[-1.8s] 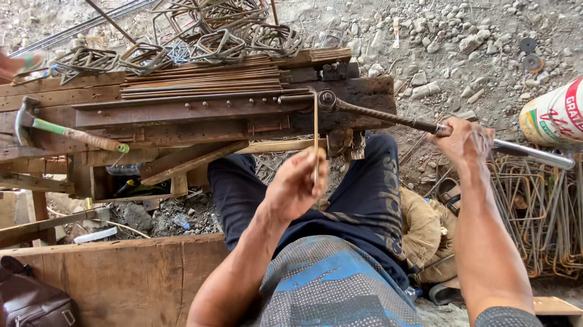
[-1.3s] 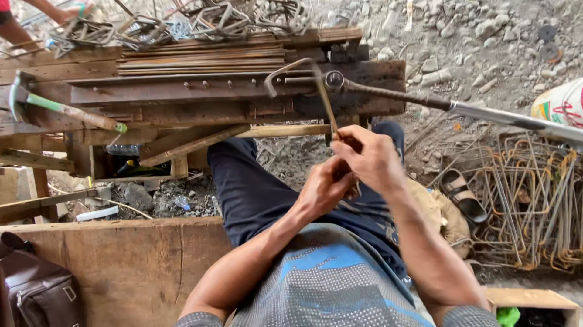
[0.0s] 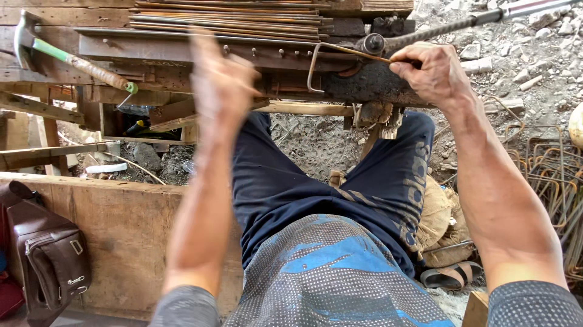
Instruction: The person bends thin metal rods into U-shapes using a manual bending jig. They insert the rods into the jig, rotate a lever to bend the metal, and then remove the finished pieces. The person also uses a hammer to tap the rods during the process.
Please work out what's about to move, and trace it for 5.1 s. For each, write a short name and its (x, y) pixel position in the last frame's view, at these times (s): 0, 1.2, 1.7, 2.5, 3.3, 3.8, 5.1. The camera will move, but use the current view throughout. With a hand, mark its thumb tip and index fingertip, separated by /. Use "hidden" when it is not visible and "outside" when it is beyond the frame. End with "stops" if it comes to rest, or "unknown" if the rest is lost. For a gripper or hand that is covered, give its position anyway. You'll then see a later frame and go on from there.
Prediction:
long metal bending lever: (483, 18) (483, 18) outside (497, 53) (476, 156) (494, 127) (491, 123)
thin metal rod: (355, 53) (368, 56) (367, 60) (366, 72) (361, 73) (362, 70) outside
left hand: (237, 61)/(192, 22) (314, 87)/(309, 60) (310, 90)/(311, 62) (306, 90)/(308, 62) (338, 140)/(346, 130) (356, 136)/(355, 151) (345, 11)/outside
right hand: (393, 68)/(389, 63) (393, 64)/(389, 60) (463, 30)/outside (472, 65)/(514, 70) (460, 155)/(480, 169) (469, 126)/(500, 142) (474, 116)/(491, 130)

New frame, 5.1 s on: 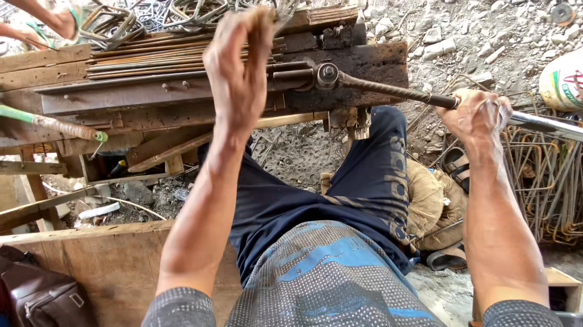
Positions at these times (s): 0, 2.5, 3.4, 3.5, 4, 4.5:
long metal bending lever: (453, 103) hidden (447, 131) (447, 126) (448, 123) (451, 110)
thin metal rod: (271, 23) (298, 71) (295, 70) (296, 71) (307, 78) (294, 59)
left hand: (274, 33)/(275, 18) (310, 115)/(308, 117) (311, 109)/(304, 118) (312, 110)/(305, 117) (297, 116)/(293, 95) (277, 70)/(284, 78)

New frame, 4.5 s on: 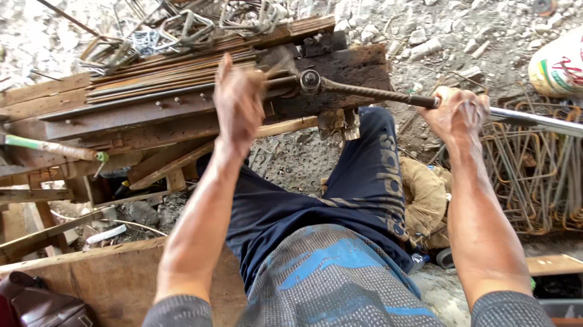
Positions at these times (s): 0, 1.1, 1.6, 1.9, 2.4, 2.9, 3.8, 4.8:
long metal bending lever: (435, 103) (429, 49) (418, 32) (411, 22) (401, 6) (432, 92) (433, 115) (439, 124)
thin metal rod: (275, 65) (277, 79) (276, 79) (277, 81) (275, 81) (276, 84) (276, 81) (43, 80)
left hand: (260, 76)/(268, 84) (300, 119)/(294, 93) (301, 115)/(299, 91) (303, 118)/(298, 95) (301, 118)/(297, 95) (300, 114)/(297, 92) (292, 92)/(291, 83) (55, 94)/(61, 87)
right hand: (419, 98)/(434, 109) (420, 46)/(436, 56) unknown

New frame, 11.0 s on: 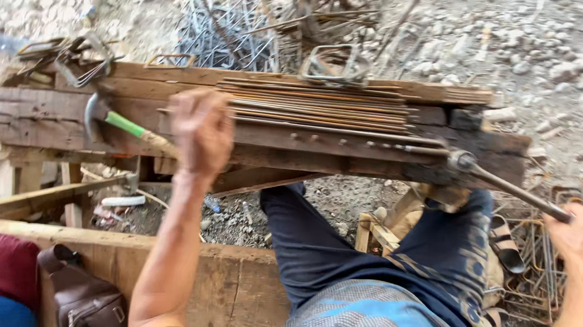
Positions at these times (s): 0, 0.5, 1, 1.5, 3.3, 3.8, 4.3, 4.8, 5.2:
long metal bending lever: (560, 214) (567, 212) (567, 202) (567, 187) hidden hidden (534, 95) (575, 171) (557, 260)
thin metal rod: hidden hidden (315, 125) (312, 130) (382, 151) (378, 148) (370, 149) (360, 145) (356, 140)
left hand: (226, 106)/(227, 96) (316, 116)/(319, 97) (320, 122)/(322, 117) (318, 120)/(324, 116) (391, 152)/(391, 149) (389, 148)/(388, 146) (379, 150)/(381, 143) (374, 145)/(375, 138) (377, 143)/(375, 132)
right hand: (549, 211)/(558, 224) (552, 196)/(558, 221) (560, 193)/(562, 213) (549, 178)/(565, 200) unknown

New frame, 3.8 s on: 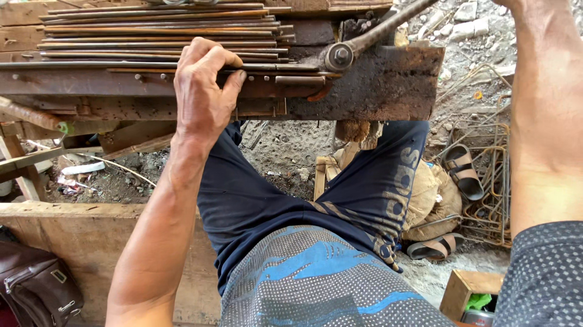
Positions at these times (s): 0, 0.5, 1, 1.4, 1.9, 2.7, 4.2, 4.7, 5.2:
long metal bending lever: hidden outside (499, 79) (458, 184) (491, 121) outside outside outside outside
thin metal rod: (226, 72) (221, 75) (214, 71) (213, 66) (216, 72) (396, 143) (349, 73) (343, 77) (370, 76)
left hand: (244, 71)/(237, 67) (235, 75)/(234, 66) (233, 70)/(230, 60) (244, 68)/(234, 53) (244, 60)/(234, 73) (354, 163)/(364, 145) (273, 91)/(274, 72) (273, 88)/(272, 73) (272, 83)/(271, 72)

